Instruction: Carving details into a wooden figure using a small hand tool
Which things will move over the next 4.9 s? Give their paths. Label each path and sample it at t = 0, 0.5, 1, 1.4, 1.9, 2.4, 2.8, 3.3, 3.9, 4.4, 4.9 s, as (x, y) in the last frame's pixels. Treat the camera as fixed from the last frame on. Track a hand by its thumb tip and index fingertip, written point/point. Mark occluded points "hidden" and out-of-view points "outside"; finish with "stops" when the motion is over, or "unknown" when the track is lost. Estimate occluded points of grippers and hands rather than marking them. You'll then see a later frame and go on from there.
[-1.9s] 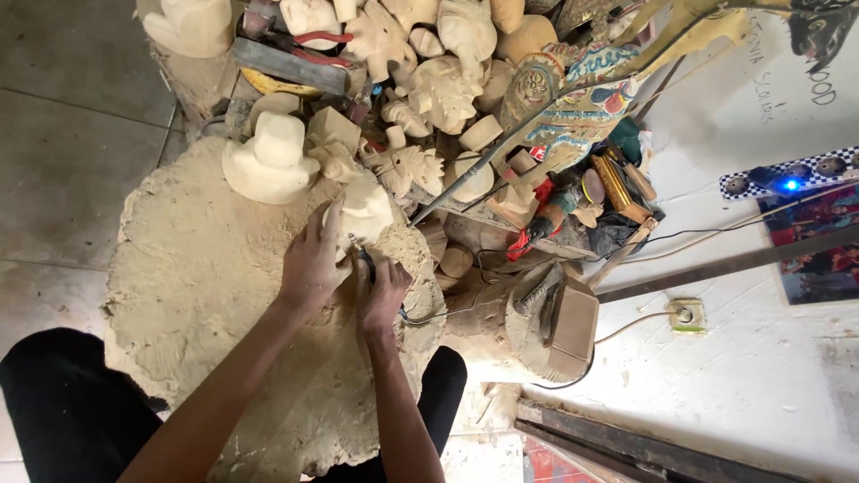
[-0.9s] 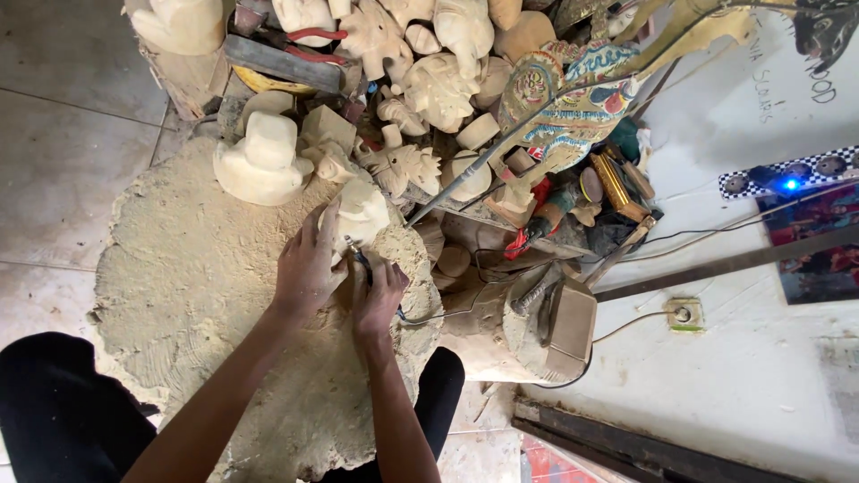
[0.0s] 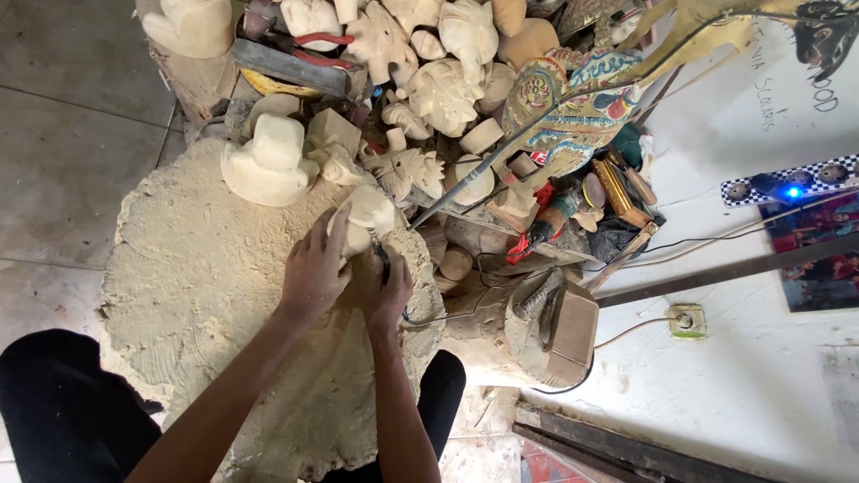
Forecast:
left hand: (344, 267)/(345, 205) (345, 265)/(344, 208) (344, 265)/(339, 204) (345, 265)/(339, 202) (345, 265)/(338, 200) (345, 266)/(337, 200) (345, 266)/(339, 201) (344, 265)/(340, 204) (348, 264)/(340, 204) (340, 256)/(328, 200) (354, 250)/(338, 189)

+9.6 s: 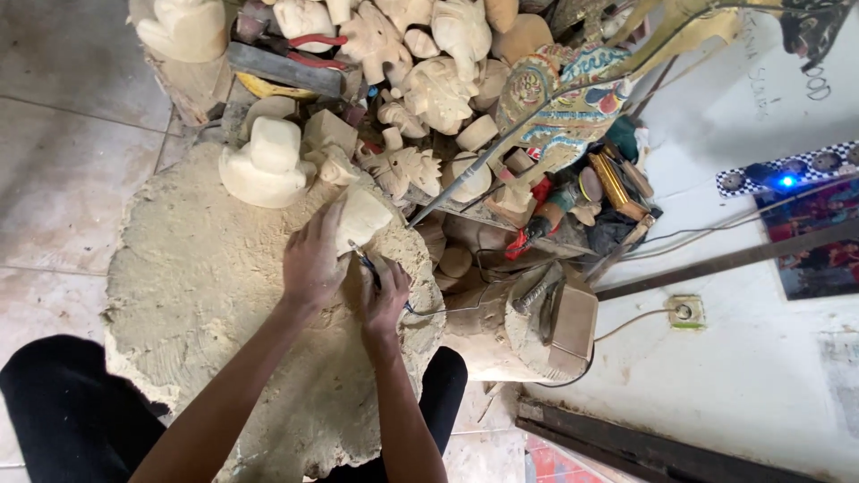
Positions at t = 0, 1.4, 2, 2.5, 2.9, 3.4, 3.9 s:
pale wooden figure: (352, 225) (333, 241) stops
small corded rotary carving tool: (370, 268) (396, 269) (392, 267) (389, 271) (397, 270) (388, 263) (393, 265)
left hand: (348, 250)/(338, 196) (361, 252)/(376, 209) (367, 247)/(373, 210) stops
right hand: (363, 266)/(369, 257) (391, 264)/(395, 253) (387, 266)/(390, 257) (383, 264)/(385, 256) (393, 263)/(392, 253) (382, 259)/(385, 250) (390, 259)/(390, 250)

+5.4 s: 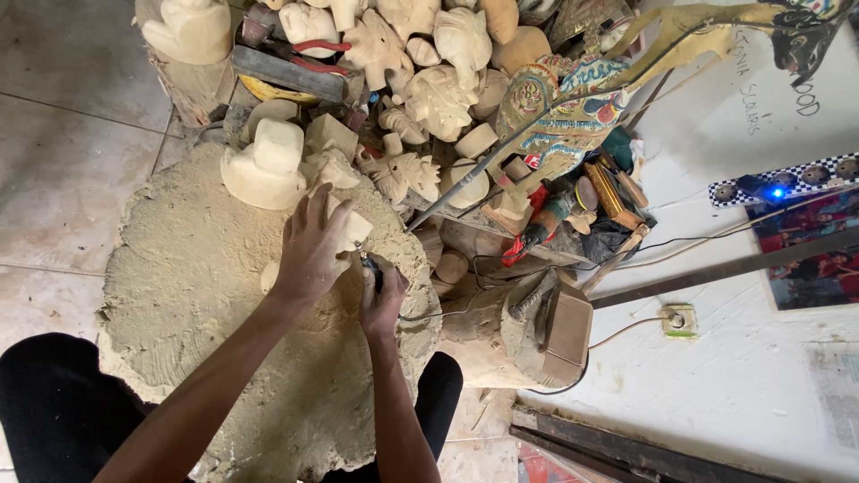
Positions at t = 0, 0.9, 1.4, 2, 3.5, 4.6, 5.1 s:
small corded rotary carving tool: (374, 272) (400, 271) (392, 274) (378, 277) stops
left hand: (342, 254)/(349, 202) (338, 265)/(354, 205) (330, 262)/(351, 207) (335, 281)/(347, 214) (336, 284)/(348, 213) (349, 277)/(327, 200) (344, 276)/(327, 207)
right hand: (365, 268)/(369, 259) (392, 262)/(394, 252) (382, 268)/(387, 259) (367, 273)/(370, 270) (373, 271)/(374, 270) (371, 269)/(376, 263) (375, 270)/(379, 265)

